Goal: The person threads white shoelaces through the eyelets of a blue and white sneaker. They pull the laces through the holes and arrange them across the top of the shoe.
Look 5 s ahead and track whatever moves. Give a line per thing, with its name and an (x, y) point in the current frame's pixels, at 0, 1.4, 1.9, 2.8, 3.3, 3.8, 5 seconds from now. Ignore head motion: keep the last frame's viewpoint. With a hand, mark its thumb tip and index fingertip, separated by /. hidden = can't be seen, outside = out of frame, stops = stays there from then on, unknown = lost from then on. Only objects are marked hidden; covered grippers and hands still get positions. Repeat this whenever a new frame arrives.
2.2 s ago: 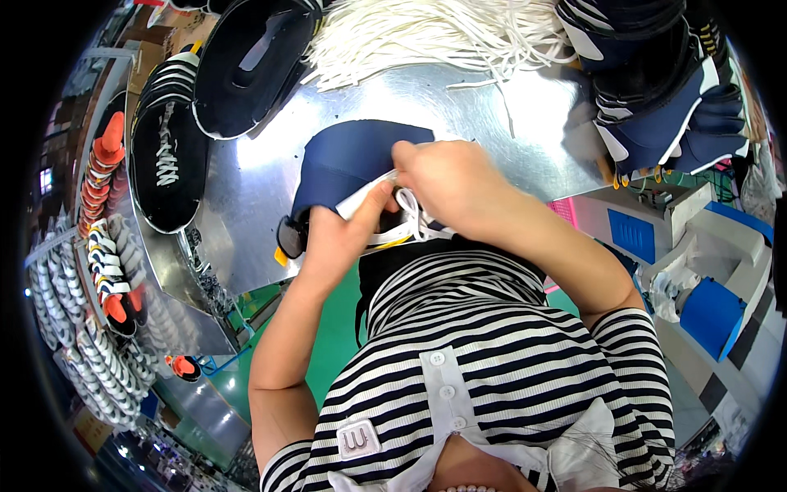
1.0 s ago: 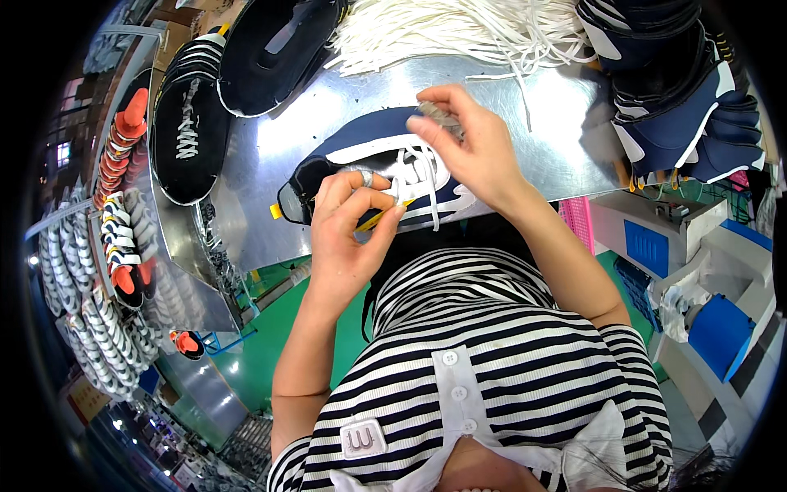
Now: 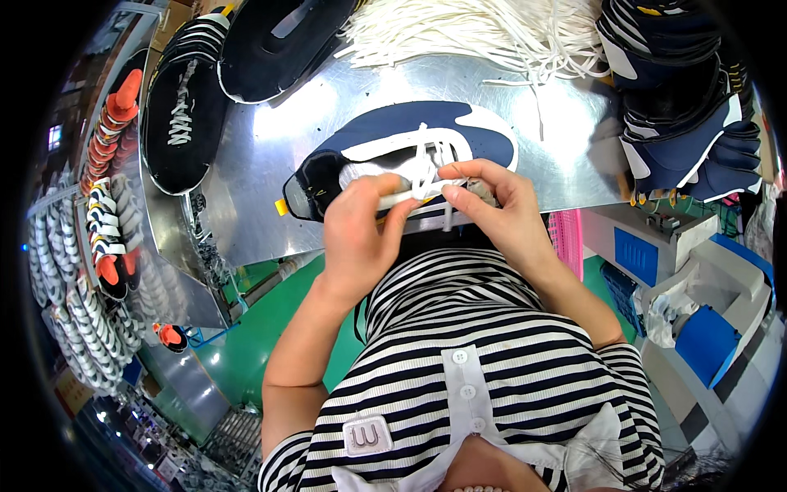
navy and white sneaker upper: (400, 162) (395, 136) (391, 140) (408, 142) (411, 144) (410, 145) (388, 180)
white shoelace: (430, 166) (439, 140) (435, 143) (438, 139) (443, 143) (440, 142) (431, 190)
small lacing hook tool: (473, 188) (455, 191) (462, 135) (459, 185) (463, 189) (461, 189) (441, 144)
left hand: (413, 204)/(402, 188) (419, 170)/(407, 151) (425, 170)/(406, 153) (416, 160)/(408, 163) (419, 169)/(412, 164) (418, 163)/(412, 162) (425, 212)/(382, 149)
right hand: (445, 193)/(441, 180) (431, 190)/(441, 184) (429, 133)/(436, 136) (454, 186)/(463, 186) (456, 189)/(467, 192) (452, 190)/(462, 190) (416, 153)/(409, 140)

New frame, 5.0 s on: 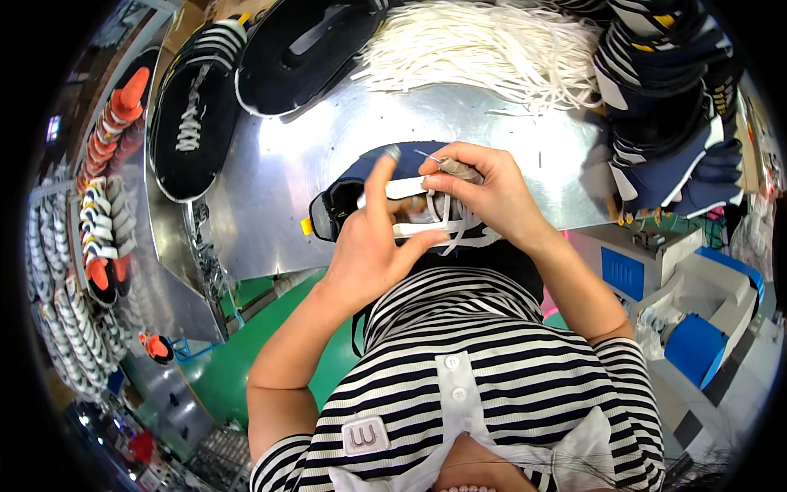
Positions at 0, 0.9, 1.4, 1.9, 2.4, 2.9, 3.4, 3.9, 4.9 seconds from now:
navy and white sneaker upper: (403, 199) (394, 191) (411, 182) (427, 178) (409, 133) (415, 152) (409, 154) (419, 155) (417, 169)
white shoelace: (443, 210) (441, 220) (448, 199) (454, 183) (440, 136) (449, 155) (444, 147) (451, 146) (439, 193)
small lacing hook tool: (456, 169) (438, 192) (499, 191) (482, 225) (520, 234) (489, 234) (476, 151) (485, 197) (432, 174)
left hand: (436, 230)/(399, 169) (414, 198)/(405, 175) (411, 186)/(401, 159) (440, 221)/(432, 197) (426, 173)/(420, 161) (428, 183)/(425, 162) (443, 183)/(425, 167) (446, 181)/(425, 172) (430, 209)/(433, 202)
right hand: (433, 175)/(427, 163) (437, 197)/(448, 186) (484, 193)/(492, 183) (464, 222)/(475, 216) (491, 241)/(492, 224) (464, 237)/(461, 225) (453, 149)/(459, 136) (474, 196)/(481, 193) (450, 196)/(448, 180)

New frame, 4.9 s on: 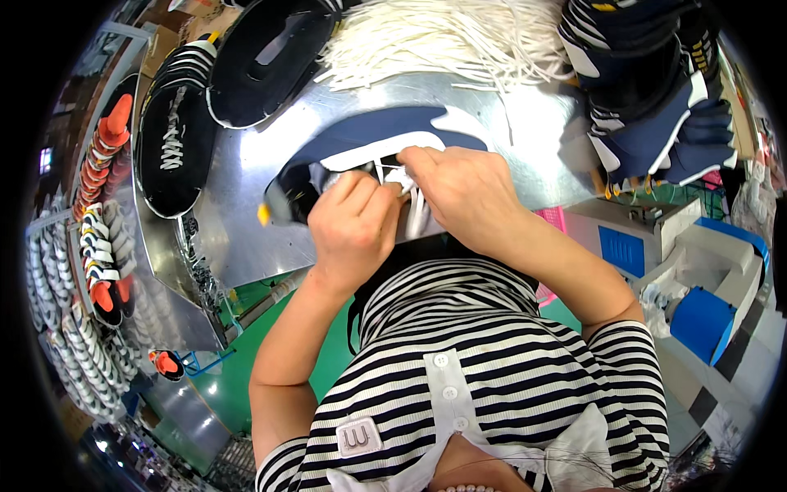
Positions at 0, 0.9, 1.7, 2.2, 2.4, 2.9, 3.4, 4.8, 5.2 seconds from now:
navy and white sneaker upper: (381, 164) (360, 175) (362, 182) (369, 181) (366, 175) (368, 168) (376, 163) stops
white shoelace: (406, 184) (395, 171) (401, 191) (399, 202) (406, 190) (397, 189) (402, 159) stops
small lacing hook tool: (396, 166) (424, 129) (421, 169) (432, 160) (437, 157) (406, 176) (433, 216) (398, 192) (423, 194)
left hand: (399, 202)/(399, 194) (378, 169)/(349, 141) (389, 176)/(370, 164) (372, 191)/(365, 170) (377, 185)/(364, 164) (383, 176)/(367, 143) (377, 172)/(353, 139) (389, 203)/(382, 181) (389, 199)/(384, 179)
right hand: (417, 186)/(413, 170) (395, 145)/(393, 132) (414, 175)/(421, 161) (409, 182)/(417, 171) (423, 167)/(427, 152) (408, 180)/(394, 167) (421, 223)/(413, 208) (402, 194)/(414, 189) (422, 199)/(424, 196)

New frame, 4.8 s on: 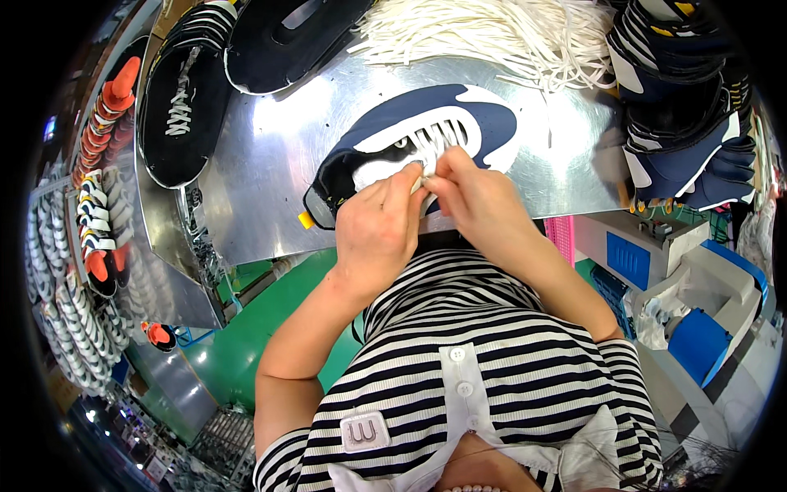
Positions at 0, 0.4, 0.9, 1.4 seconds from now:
navy and white sneaker upper: (409, 150) (414, 147) (418, 148) (414, 169)
white shoelace: (433, 140) (439, 140) (442, 140) (456, 172)
small lacing hook tool: (430, 180) (457, 186) (456, 190) (492, 141)
left hand: (420, 191)/(416, 167) (421, 187)/(419, 165) (422, 190)/(421, 166) (446, 214)/(436, 201)
right hand: (435, 183)/(447, 178) (456, 191)/(457, 188) (455, 191)/(457, 191) (491, 155)/(490, 148)

